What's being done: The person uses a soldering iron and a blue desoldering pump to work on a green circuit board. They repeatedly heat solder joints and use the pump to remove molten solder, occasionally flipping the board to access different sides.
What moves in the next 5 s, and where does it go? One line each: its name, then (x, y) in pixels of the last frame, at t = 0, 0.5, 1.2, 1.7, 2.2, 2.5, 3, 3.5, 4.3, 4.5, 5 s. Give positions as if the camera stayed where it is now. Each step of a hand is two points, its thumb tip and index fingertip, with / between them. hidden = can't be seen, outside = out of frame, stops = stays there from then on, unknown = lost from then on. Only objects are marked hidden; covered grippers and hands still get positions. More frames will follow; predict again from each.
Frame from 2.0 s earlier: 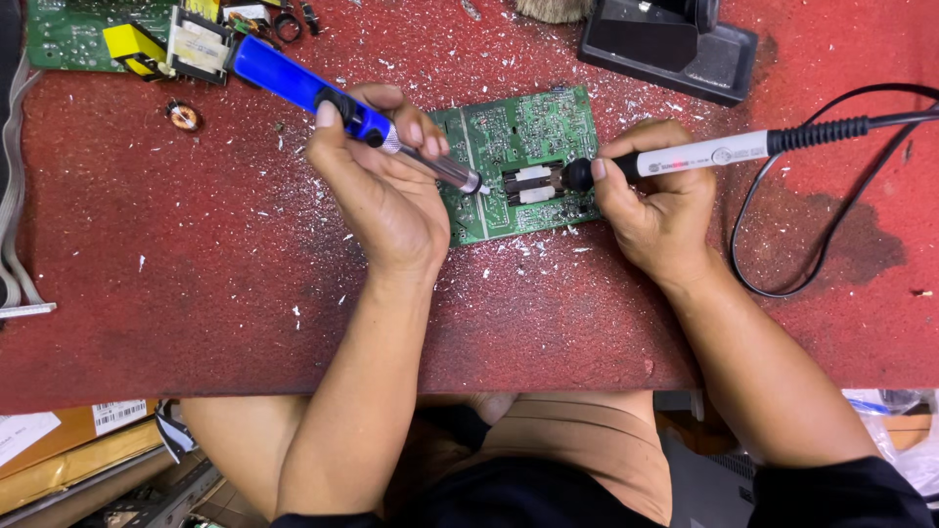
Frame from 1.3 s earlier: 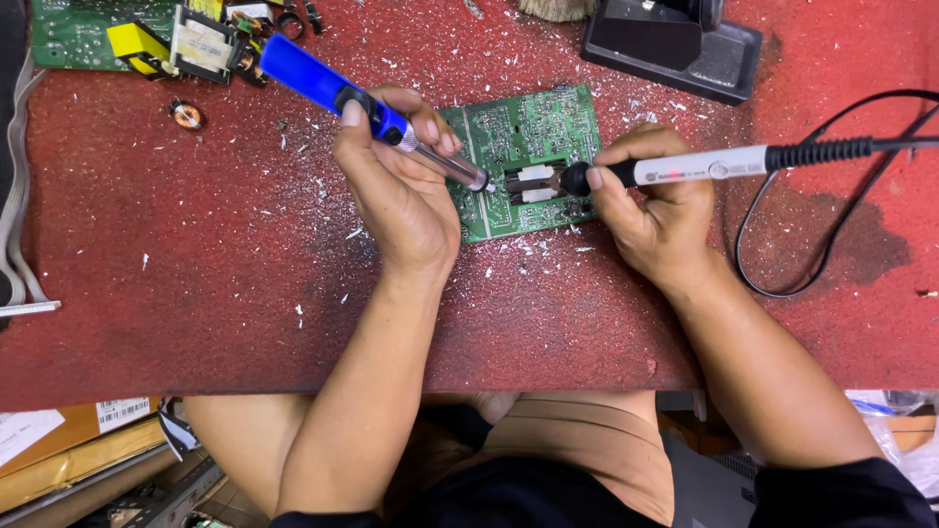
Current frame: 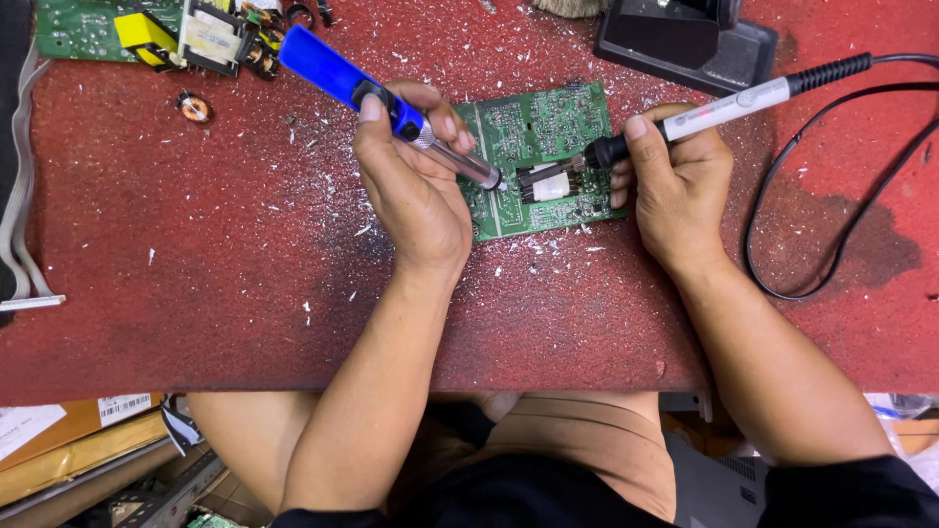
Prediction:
blue desoldering pump: (393, 111) (395, 113) (389, 113) (392, 147) (401, 145) (472, 129) (329, 195) (277, 114) (288, 65) (371, 135) (276, 134)
white and black soldering iron: (695, 120) (698, 126) (698, 134) (694, 133) (704, 117) (738, 108) (712, 112) (701, 116) (711, 110) (709, 113) (699, 116)
left hand: (367, 109)/(429, 103) (371, 111)/(434, 105) (377, 117)/(425, 87) (369, 152)/(409, 118) (424, 148)/(405, 100) (507, 138)/(504, 102) (229, 243)/(370, 205) (240, 95)/(186, 15) (319, 93)/(233, 44) (345, 170)/(397, 130) (228, 121)/(278, 52)
right hand: (637, 118)/(632, 131) (630, 125)/(631, 135) (622, 135)/(629, 140) (618, 137)/(625, 140) (640, 114)/(643, 125) (675, 93)/(673, 108) (650, 106)/(654, 117) (633, 116)/(634, 127) (646, 108)/(651, 114) (642, 113)/(643, 119) (631, 118)/(632, 126)

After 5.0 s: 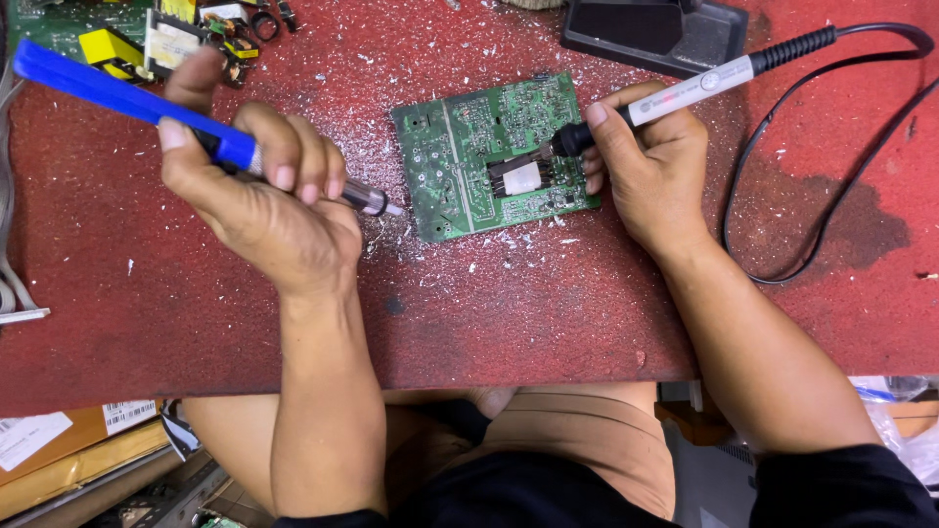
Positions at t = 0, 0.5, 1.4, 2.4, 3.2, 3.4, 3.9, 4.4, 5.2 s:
blue desoldering pump: (220, 141) (290, 130) (342, 119) (345, 118) (343, 124) (344, 123) (349, 116) (360, 111) (348, 118)
white and black soldering iron: (660, 101) (655, 103) (657, 110) (657, 107) (655, 106) (657, 106) (656, 108) (653, 107) (692, 82)
left hand: (167, 130)/(215, 59) (226, 116)/(305, 89) (299, 108)/(370, 91) (307, 108)/(375, 97) (299, 115)/(377, 102) (303, 118)/(379, 100) (351, 118)/(380, 89) (380, 113)/(385, 72) (381, 123)/(385, 88)
right hand: (592, 107)/(596, 115) (587, 110)/(593, 116) (580, 121)/(589, 122) (591, 110)/(596, 119) (583, 117)/(590, 120) (583, 119)/(591, 122) (581, 125)/(588, 121) (581, 122)/(587, 121) (635, 76)/(636, 90)

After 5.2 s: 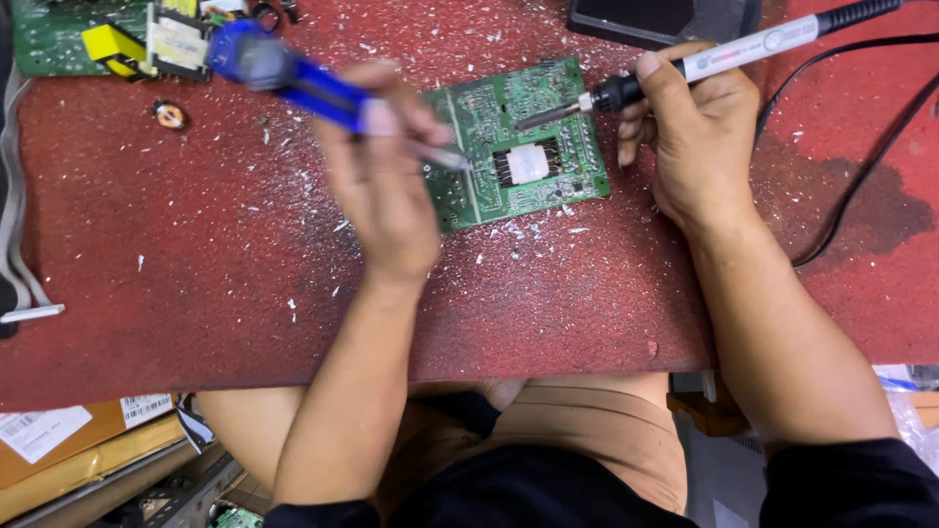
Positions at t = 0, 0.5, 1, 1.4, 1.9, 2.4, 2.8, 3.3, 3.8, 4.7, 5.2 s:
blue desoldering pump: (349, 107) (441, 164) (455, 188) (474, 194) (453, 174) (469, 199) (475, 192) (403, 140) (326, 114) (342, 113) (343, 114)
white and black soldering iron: (704, 63) (676, 123) (624, 175) (618, 183) (666, 155) (609, 195) (631, 174) (705, 113) (680, 89) (670, 94) (671, 95)
left hand: (383, 111)/(386, 76) (479, 154)/(462, 158) (499, 168)/(478, 192) (547, 197)/(503, 193) (520, 165)/(484, 160) (520, 189)/(512, 201) (516, 175)/(512, 181) (470, 150)/(439, 133) (268, 92)/(347, 90) (292, 92)/(364, 88) (293, 93)/(364, 89)
right hand: (644, 58)/(646, 73) (610, 128)/(621, 78) (547, 205)/(555, 155) (533, 205)/(557, 156) (571, 183)/(608, 121) (528, 214)/(546, 174) (541, 193)/(573, 141) (638, 111)/(651, 66) (627, 81)/(607, 110) (612, 89)/(594, 112) (608, 92)/(593, 115)

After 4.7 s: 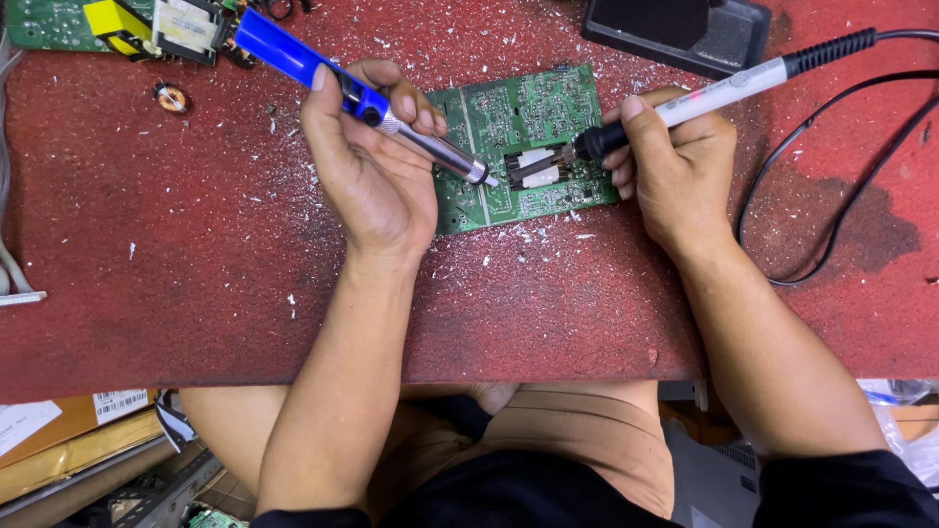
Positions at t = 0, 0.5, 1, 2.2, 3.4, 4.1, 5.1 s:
blue desoldering pump: (367, 104) (367, 105) (371, 106) (378, 101) (475, 161) (470, 183) (319, 103)
white and black soldering iron: (687, 106) (687, 107) (690, 122) (689, 143) (685, 140) (663, 169) (714, 110)
left hand: (318, 80)/(390, 80) (318, 81)/(389, 81) (325, 83)/(394, 82) (386, 96)/(402, 60) (506, 158)/(496, 149) (540, 143)/(488, 176) (236, 87)/(363, 117)
right hand: (630, 97)/(609, 120) (626, 100)/(609, 122) (613, 120)/(612, 134) (610, 141)/(605, 141) (601, 158)/(626, 82) (568, 193)/(596, 132) (656, 101)/(639, 121)

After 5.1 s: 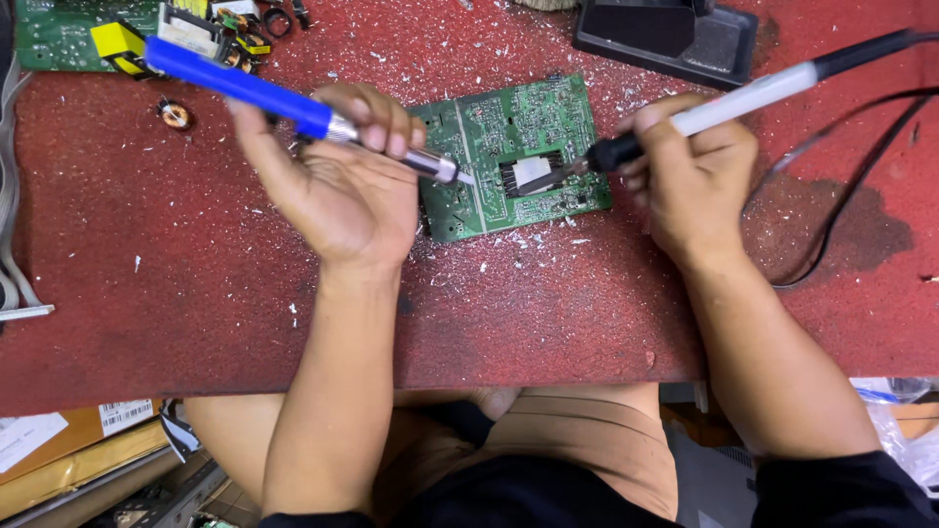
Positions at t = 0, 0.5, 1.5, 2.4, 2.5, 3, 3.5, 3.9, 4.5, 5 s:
blue desoldering pump: (315, 119) (349, 118) (357, 121) (370, 121) (372, 121) (372, 122) (372, 122) (369, 122) stops
white and black soldering iron: (701, 116) (678, 121) (673, 155) (669, 169) (669, 168) (667, 169) (671, 146) (676, 113) (665, 108) (657, 105)
left hand: (236, 107)/(357, 131) (284, 101)/(388, 130) (293, 106)/(399, 134) (307, 105)/(410, 133) (311, 102)/(410, 135) (314, 104)/(413, 133) (312, 106)/(412, 134) (307, 106)/(409, 135) stops
right hand: (645, 109)/(629, 128) (621, 116)/(607, 132) (594, 154)/(597, 159) (588, 169)/(589, 169) (588, 168)/(589, 168) (585, 173)/(587, 166) (591, 149)/(596, 155) (615, 108)/(602, 130) (598, 111)/(603, 127) (606, 101)/(614, 116)

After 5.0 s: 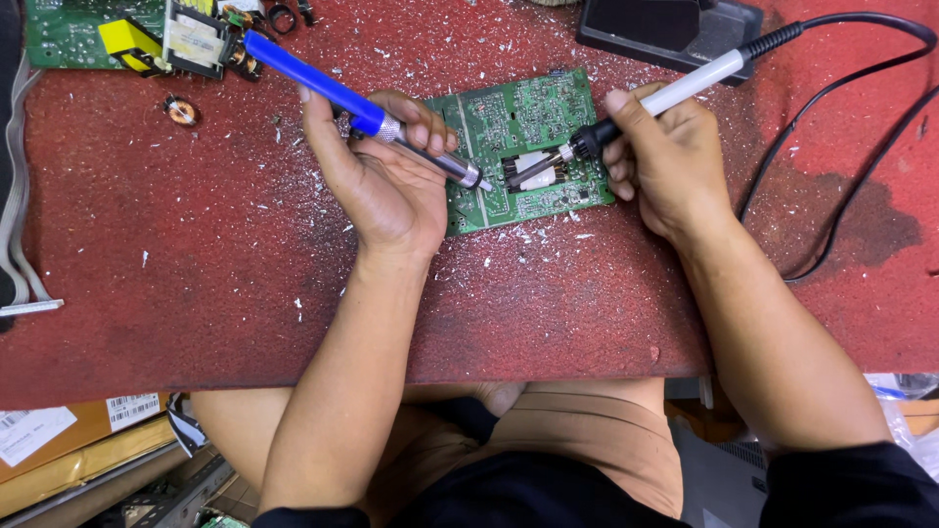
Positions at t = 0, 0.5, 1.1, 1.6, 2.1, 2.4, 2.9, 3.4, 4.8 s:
blue desoldering pump: (368, 116) (369, 116) (369, 115) (367, 115) (363, 111) (353, 126) (364, 150) (375, 145) (447, 201)
white and black soldering iron: (662, 98) (661, 100) (666, 102) (666, 103) (666, 101) (666, 101) (663, 100) (662, 100) (637, 172)
left hand: (308, 100)/(410, 129) (307, 99)/(408, 128) (311, 99)/(409, 127) (311, 100)/(409, 128) (298, 107)/(413, 109) (305, 128)/(391, 116) (316, 155)/(399, 123) (370, 145)/(412, 117) (478, 161)/(450, 200)
right hand: (610, 95)/(618, 110) (615, 106)/(614, 120) (618, 109)/(617, 121) (619, 110)/(619, 123) (614, 109)/(616, 121) (614, 107)/(615, 115) (610, 110)/(612, 113) (608, 110)/(611, 113) (573, 221)/(571, 149)

